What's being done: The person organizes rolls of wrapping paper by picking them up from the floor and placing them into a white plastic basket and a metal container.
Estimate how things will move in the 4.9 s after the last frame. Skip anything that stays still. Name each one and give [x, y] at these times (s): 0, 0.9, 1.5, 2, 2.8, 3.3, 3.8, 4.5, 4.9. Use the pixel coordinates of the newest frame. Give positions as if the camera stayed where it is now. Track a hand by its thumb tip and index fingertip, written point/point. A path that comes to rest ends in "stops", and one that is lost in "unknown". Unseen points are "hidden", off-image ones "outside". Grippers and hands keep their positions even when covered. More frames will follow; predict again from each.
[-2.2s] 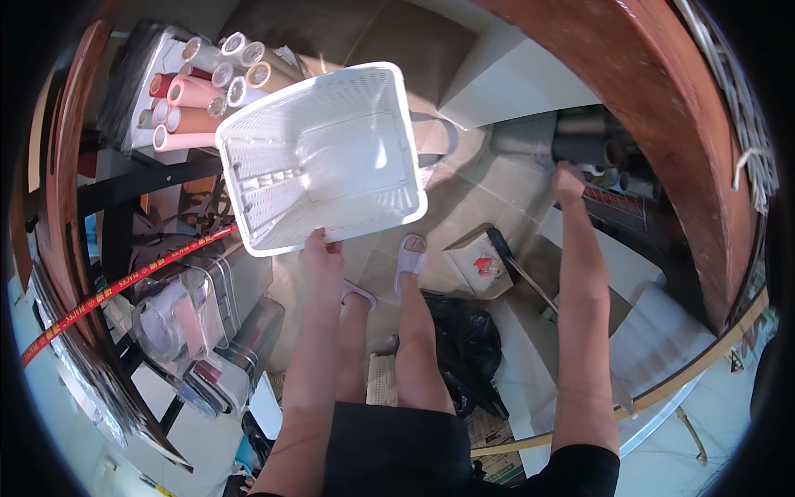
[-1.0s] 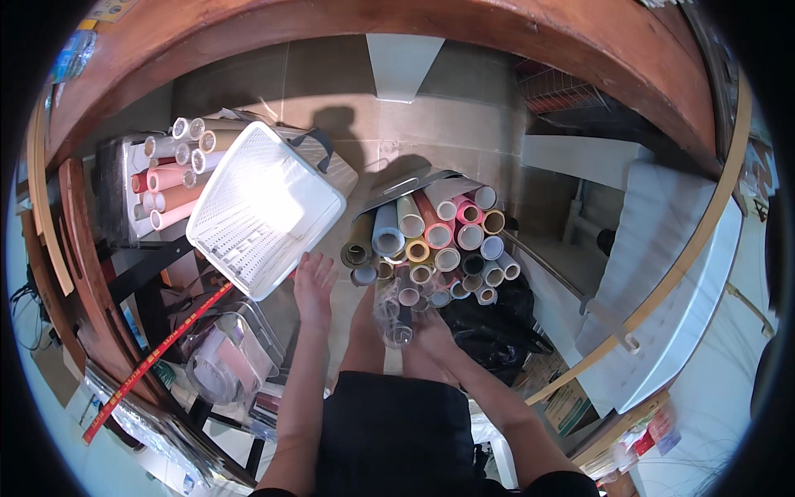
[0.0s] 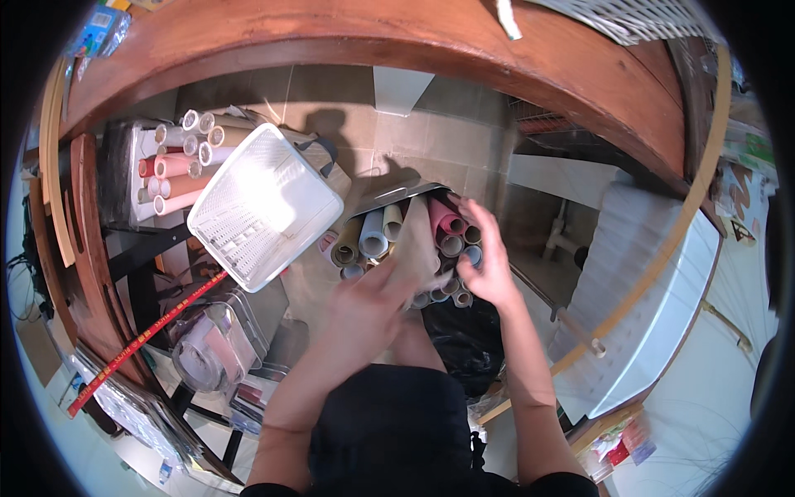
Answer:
beige paper roll: [415, 246] [280, 311] [299, 308] [297, 291] [249, 133] [249, 134] [213, 156] stops
pink paper roll: [445, 217] [445, 217] [445, 217] [445, 217] [445, 217] [443, 213] [524, 324] [335, 209] [298, 166]
thin dark burgundy paper roll: hidden hidden hidden hidden hidden [429, 196] [589, 370] [270, 227] [221, 200]
left hand: [393, 298]/[411, 282] [222, 286]/[231, 288] [232, 283]/[242, 290] [258, 251]/[263, 263] [280, 132]/[267, 128] [277, 157]/[248, 141] [327, 223]/[332, 218] [281, 156]/[282, 135] [300, 196]/[309, 193]
right hand: [473, 254]/[473, 199] [399, 362]/[394, 332] [407, 355]/[405, 316] [421, 358]/[422, 328] [409, 196]/[403, 174] [466, 217]/[457, 192] [637, 480]/[654, 439] [378, 211]/[361, 191] [306, 160]/[311, 157]

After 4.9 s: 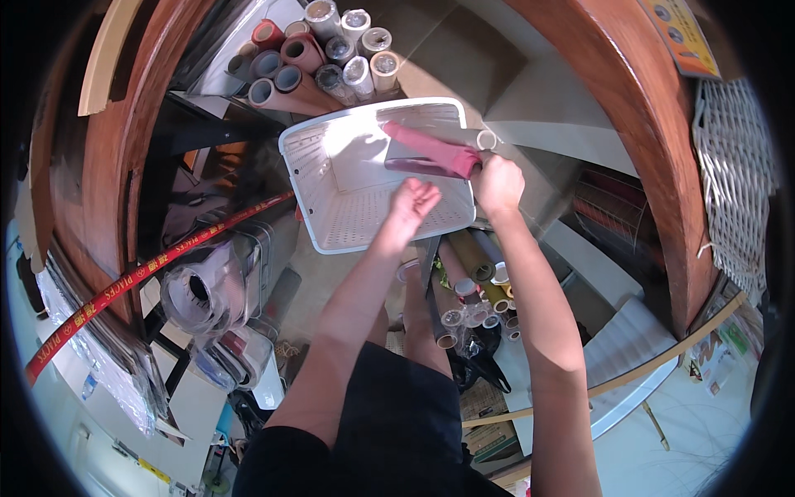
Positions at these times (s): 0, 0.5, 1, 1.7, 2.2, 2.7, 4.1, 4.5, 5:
pink paper roll: [435, 149] [426, 138] [426, 135] [412, 144] [417, 145] [420, 152] [431, 163] [448, 172] [460, 165]
thin dark burgundy paper roll: [422, 166] [432, 141] [446, 107] [446, 107] [446, 107] [446, 107] [446, 107] [446, 107] [360, 178]
left hand: [411, 174]/[418, 176] [432, 116]/[442, 115] [420, 118]/[435, 116] [438, 129]/[430, 126] [437, 146]/[433, 130] [420, 140]/[432, 138] [418, 141]/[428, 143] [419, 145]/[441, 152] [353, 189]/[338, 173]
right hand: [480, 166]/[481, 164] [467, 147]/[467, 132] [457, 181]/[449, 162] [459, 173]/[457, 160] [456, 186]/[454, 179] [479, 205]/[477, 174] [482, 196]/[482, 191] [495, 218]/[499, 201] [483, 225]/[496, 212]

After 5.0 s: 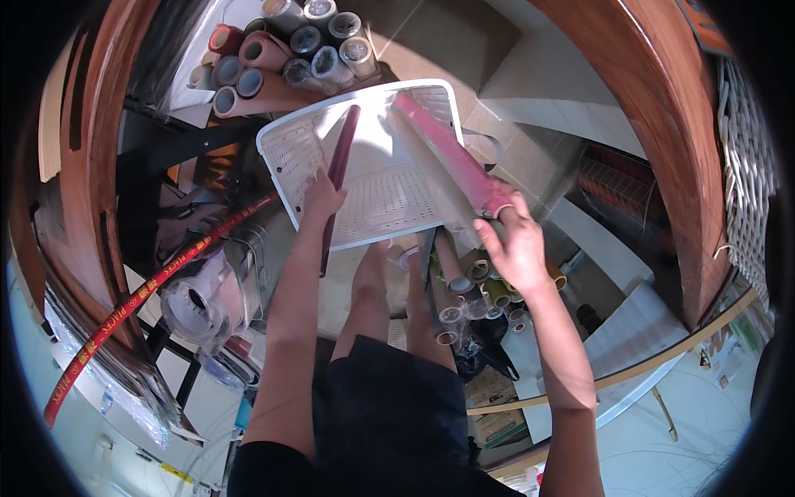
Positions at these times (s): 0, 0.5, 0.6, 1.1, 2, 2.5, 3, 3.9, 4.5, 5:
beige paper roll: [435, 174] [456, 217] [463, 223] [467, 231] [474, 244] stops
pink paper roll: [452, 155] [457, 174] [466, 180] [480, 194] [482, 209] stops
thin dark burgundy paper roll: [338, 180] [439, 199] [442, 204] [444, 219] [448, 229] hidden hidden hidden hidden hidden
bunch of maroon, mustard and black paper rolls: hidden hidden hidden [557, 279] [545, 271] [628, 398] [552, 288] [438, 200] [447, 207] [452, 217]
left hand: [344, 183]/[327, 167] [435, 178]/[446, 182] [439, 184]/[451, 185] [444, 173]/[451, 178] [423, 205]/[422, 193] [421, 209]/[423, 200] [393, 212]/[396, 206] [415, 158]/[422, 155] [396, 176]/[404, 165] [398, 177]/[403, 166]
right hand: [479, 222]/[494, 206] [480, 226]/[483, 213] [478, 234]/[480, 217] [488, 247]/[491, 238] [540, 291]/[538, 286] [630, 470]/[635, 468] [657, 406]/[653, 394] [541, 283]/[538, 263] [516, 288]/[514, 279] [518, 275]/[519, 274]

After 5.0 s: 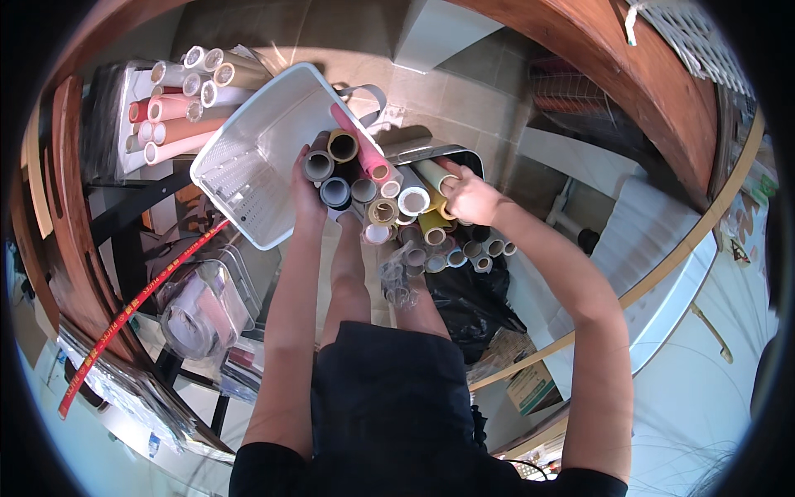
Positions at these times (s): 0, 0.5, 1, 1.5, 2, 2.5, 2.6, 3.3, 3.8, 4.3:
bunch of yellow, pale green and grey paper rolls: [436, 186] [456, 189] [476, 194] [636, 161] [269, 126] [316, 121] [316, 121] [308, 138] stops
pair of coral and grey paper rolls: hidden hidden hidden [471, 206] [471, 206] [471, 206] [471, 206] [474, 197] [622, 316] [304, 134]
left hand: [300, 158]/[309, 147] [310, 161]/[315, 148] [313, 161]/[317, 149] [325, 150]/[330, 142] [304, 155]/[311, 149] [307, 116]/[317, 108] [305, 118]/[317, 109] [284, 149]/[300, 138] [304, 145]/[316, 133] [312, 159]/[320, 147]
right hand: [458, 208]/[460, 208] [490, 214]/[490, 212] [538, 229]/[537, 222] unknown

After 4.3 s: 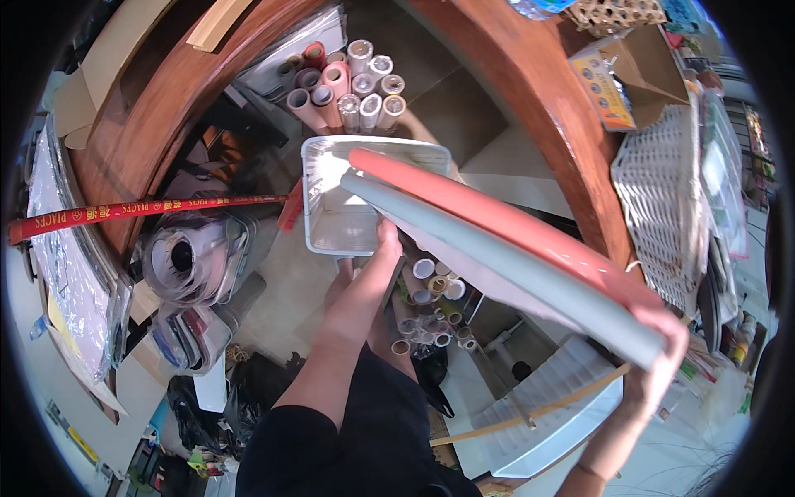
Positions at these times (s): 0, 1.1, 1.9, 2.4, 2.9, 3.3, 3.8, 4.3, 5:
pair of coral and grey paper rolls: [509, 242] [438, 187] stops
pale lilac paper roll: [478, 273] [422, 215] [425, 212] [410, 212] [400, 211] [396, 230] [417, 262] [427, 263] [432, 267]
left hand: [386, 209]/[395, 204] [424, 211]/[434, 188] [421, 204]/[430, 194] [400, 201]/[403, 195] [413, 190]/[422, 202] [407, 201]/[417, 209] [380, 187]/[394, 189] [383, 192]/[391, 191] [381, 191]/[389, 185]
right hand: [639, 334]/[641, 318] [450, 247]/[448, 233] [434, 223]/[458, 198] [429, 230]/[456, 214] [424, 226]/[440, 215] [423, 270]/[445, 243] [477, 302]/[490, 275] [507, 336]/[526, 319] [501, 346]/[540, 324]

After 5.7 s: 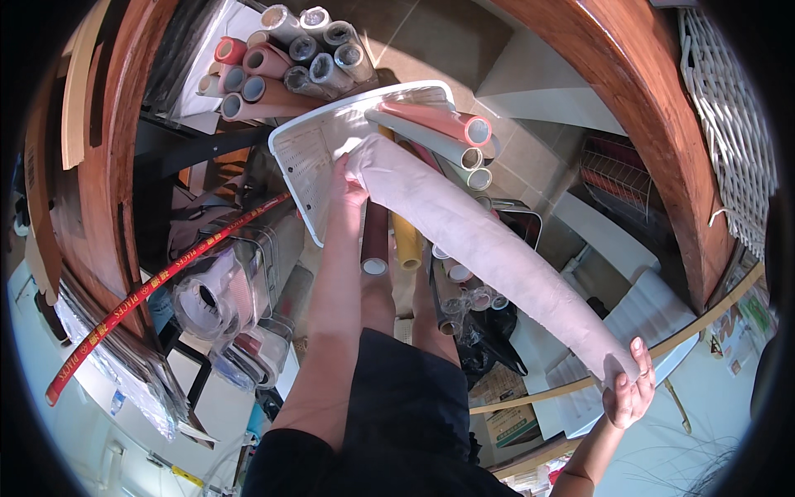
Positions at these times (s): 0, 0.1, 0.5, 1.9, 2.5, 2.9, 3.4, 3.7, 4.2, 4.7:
pale lilac paper roll: [497, 248] [497, 254] [507, 247] [515, 254] [445, 176] [457, 185] stops
dark grey and brown paper rolls: hidden hidden hidden hidden hidden [520, 280] [520, 280] [520, 280] [518, 269] [518, 257]
left hand: [344, 153]/[361, 149] [351, 153]/[362, 150] [370, 154]/[367, 142] [467, 223]/[475, 206] [350, 180]/[357, 184] [374, 157]/[395, 158] [374, 178]/[401, 175] [374, 176]/[392, 170] [372, 184]/[394, 175] [363, 192]/[386, 183]
right hand: [619, 380]/[621, 372] [623, 379]/[625, 373] [627, 381]/[628, 373] [579, 362]/[606, 346] [441, 207]/[452, 186] [535, 307]/[548, 284] [510, 319]/[520, 303] [498, 317]/[514, 293] [507, 289]/[524, 274] [512, 269]/[522, 257]

